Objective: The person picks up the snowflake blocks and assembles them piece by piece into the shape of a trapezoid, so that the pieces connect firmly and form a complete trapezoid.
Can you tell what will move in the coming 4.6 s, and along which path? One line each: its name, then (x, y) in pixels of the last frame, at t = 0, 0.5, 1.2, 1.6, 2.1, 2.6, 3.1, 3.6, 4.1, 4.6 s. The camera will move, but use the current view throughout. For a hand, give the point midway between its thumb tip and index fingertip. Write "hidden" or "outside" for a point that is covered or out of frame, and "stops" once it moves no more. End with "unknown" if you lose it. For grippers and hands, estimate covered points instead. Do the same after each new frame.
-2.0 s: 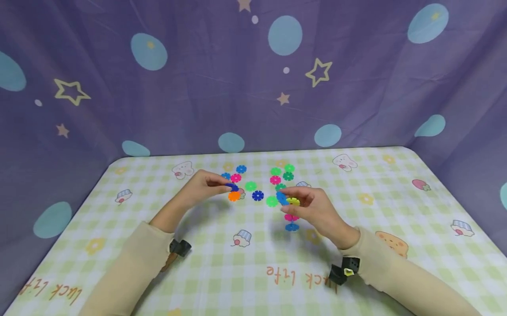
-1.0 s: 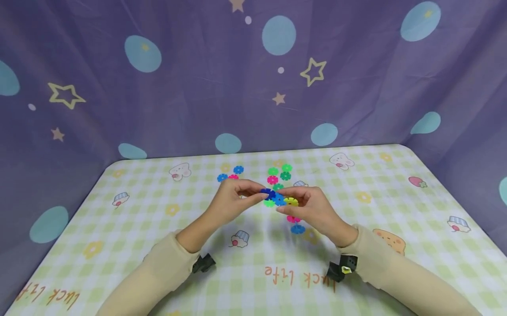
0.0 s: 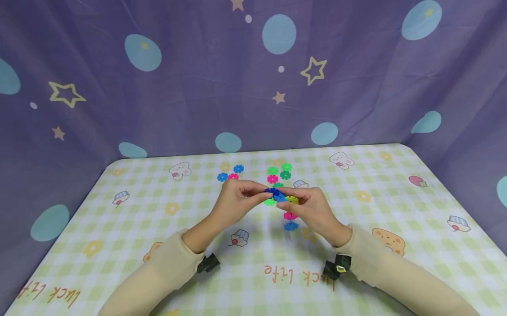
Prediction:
multicolored snowflake block chain: (291, 209) (290, 209) (293, 210) (294, 212) (293, 216) (294, 216) (292, 216) (292, 213) (294, 212) (299, 215)
dark blue snowflake block: (272, 191) (270, 193) (276, 194) (276, 194) (277, 196) stops
light blue snowflake block: (223, 177) (223, 177) (223, 177) (223, 177) (222, 178) (217, 180) (220, 177) (249, 179) (268, 186) (268, 192)
left hand: (264, 195) (259, 197) (221, 185) (214, 176) (216, 177) (214, 179) (213, 172) (243, 174) (261, 180) (261, 184)
right hand: (267, 197) (266, 200) (272, 199) (271, 199) (273, 202) (273, 199) (275, 198) (276, 191) (278, 192) (273, 196)

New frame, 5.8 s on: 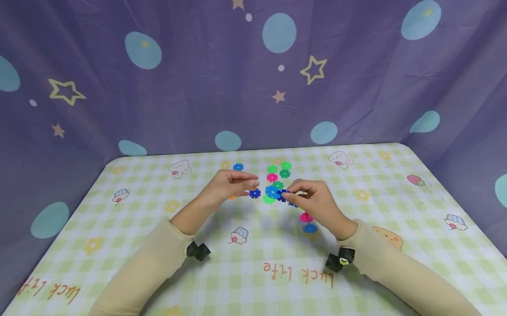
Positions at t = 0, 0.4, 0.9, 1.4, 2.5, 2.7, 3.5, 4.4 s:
orange snowflake block: (232, 197) (232, 197) (232, 197) (231, 194) (248, 178) (256, 177) (264, 179) (271, 182)
left hand: (248, 182) (224, 183) (221, 188) (225, 193) (239, 177) (247, 176) (256, 177) (262, 182)
right hand: (275, 197) (274, 196) (275, 195) (277, 193) (278, 188) stops

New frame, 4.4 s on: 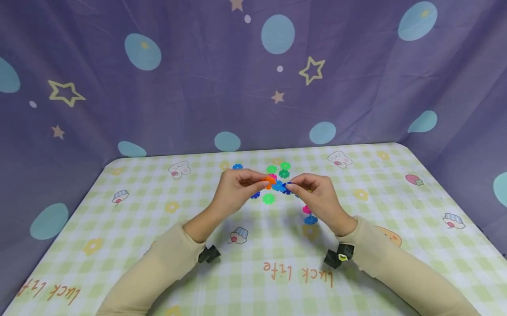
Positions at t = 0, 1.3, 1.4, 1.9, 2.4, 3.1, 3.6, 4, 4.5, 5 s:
multicolored snowflake block chain: (307, 209) (299, 214) (296, 217) (291, 220) (296, 216) (297, 214) (293, 216) (293, 218) (283, 224) (270, 229)
dark blue snowflake block: (287, 188) (287, 191) (288, 190) (290, 193) (298, 191) (301, 190) (301, 192) (301, 194) (294, 201) (282, 209)
light blue snowflake block: (279, 186) (283, 184) (283, 183) (288, 183) (296, 183) (301, 181) (302, 185) (303, 187) (296, 192) (287, 200)
orange snowflake block: (270, 182) (272, 174) (275, 172) (283, 173) (292, 173) (298, 173) (300, 175) (302, 177) (298, 181) (290, 189)
brown snowflake block: (227, 186) (227, 186) (227, 186) (227, 186) (227, 185) (224, 187) (223, 189) (223, 188) (238, 180) (271, 195)
left hand: (261, 182) (234, 171) (227, 173) (217, 181) (219, 185) (219, 188) (217, 189) (217, 189) (232, 180) (263, 191)
right hand: (279, 186) (269, 177) (270, 175) (277, 176) (287, 174) (291, 173) (293, 174) (292, 175) (291, 181) (284, 188)

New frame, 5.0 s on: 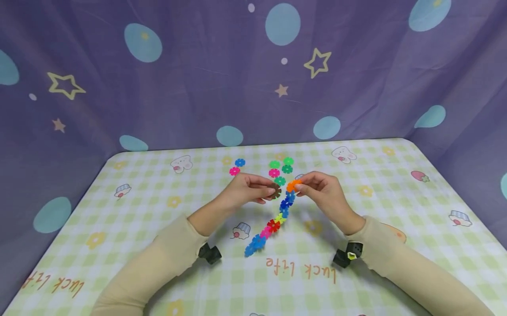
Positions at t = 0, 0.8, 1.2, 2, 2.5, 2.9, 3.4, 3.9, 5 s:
multicolored snowflake block chain: (273, 226) (264, 223) (263, 222) (264, 224) (266, 224) (266, 224) (263, 224) (262, 223) (259, 216)
brown snowflake block: (274, 192) (279, 197) (281, 196) (282, 194) (288, 197) (290, 196) (289, 194) stops
pink snowflake block: (234, 171) (234, 171) (234, 171) (234, 171) (234, 171) (234, 171) (235, 172) (232, 175) (271, 191)
left hand: (266, 188) (270, 192) (272, 192) (243, 177) (223, 171) (223, 170) (225, 172) (224, 175) (262, 194)

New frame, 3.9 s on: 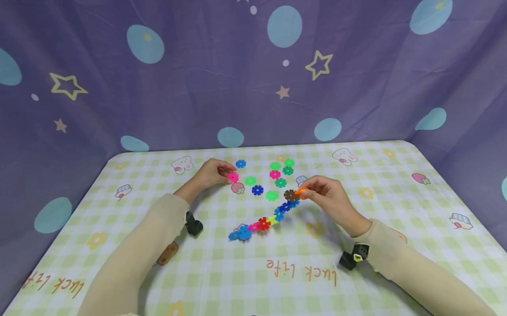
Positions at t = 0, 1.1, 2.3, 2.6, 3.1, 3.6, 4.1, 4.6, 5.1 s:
multicolored snowflake block chain: (263, 224) (260, 217) (257, 215) (259, 217) (261, 216) (260, 218) (262, 218) stops
orange snowflake block: (301, 191) (299, 192) (299, 193) (299, 195) (305, 196) (304, 198) (307, 200) (307, 197) (310, 194)
pink snowflake block: (233, 176) (272, 192) (279, 191) (282, 192) (283, 195) (281, 201) (284, 205) (283, 198) (286, 195)
left hand: (225, 176) (263, 195) (271, 191) (273, 193) (273, 196) (261, 190) (231, 173) (232, 163) (233, 164)
right hand: (293, 191) (291, 191) (290, 195) (289, 196) (284, 194) (280, 198) (280, 202) (280, 198) (282, 193)

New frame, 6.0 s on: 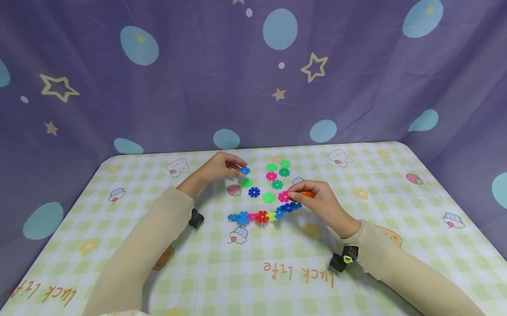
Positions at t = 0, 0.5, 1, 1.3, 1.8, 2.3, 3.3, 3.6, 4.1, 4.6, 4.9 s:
multicolored snowflake block chain: (262, 217) (261, 219) (260, 219) (261, 219) (263, 220) (259, 220) (261, 224) (267, 230) stops
dark blue snowflake block: (287, 208) (285, 210) (284, 210) (285, 211) (286, 211) (283, 215) (284, 218) (293, 220) stops
light blue snowflake block: (296, 205) (295, 207) (294, 209) (295, 209) (296, 209) (292, 216) (295, 217) (303, 218) stops
orange snowflake block: (308, 194) (306, 196) (306, 197) (307, 198) (308, 198) (305, 204) (307, 205) (314, 205) stops
pink snowflake block: (284, 197) (282, 198) (282, 199) (282, 199) (284, 199) (281, 204) (285, 206) (292, 209) stops
light blue snowflake block: (245, 170) (267, 198) (269, 202) (270, 200) (273, 198) (273, 202) (277, 206) (284, 209) stops
left hand: (236, 171) (259, 196) (261, 201) (262, 200) (265, 198) (263, 201) (259, 199) (247, 185) (240, 179) (240, 184) (237, 183)
right hand: (279, 194) (277, 194) (277, 196) (278, 196) (278, 197) (275, 204) (278, 206) stops

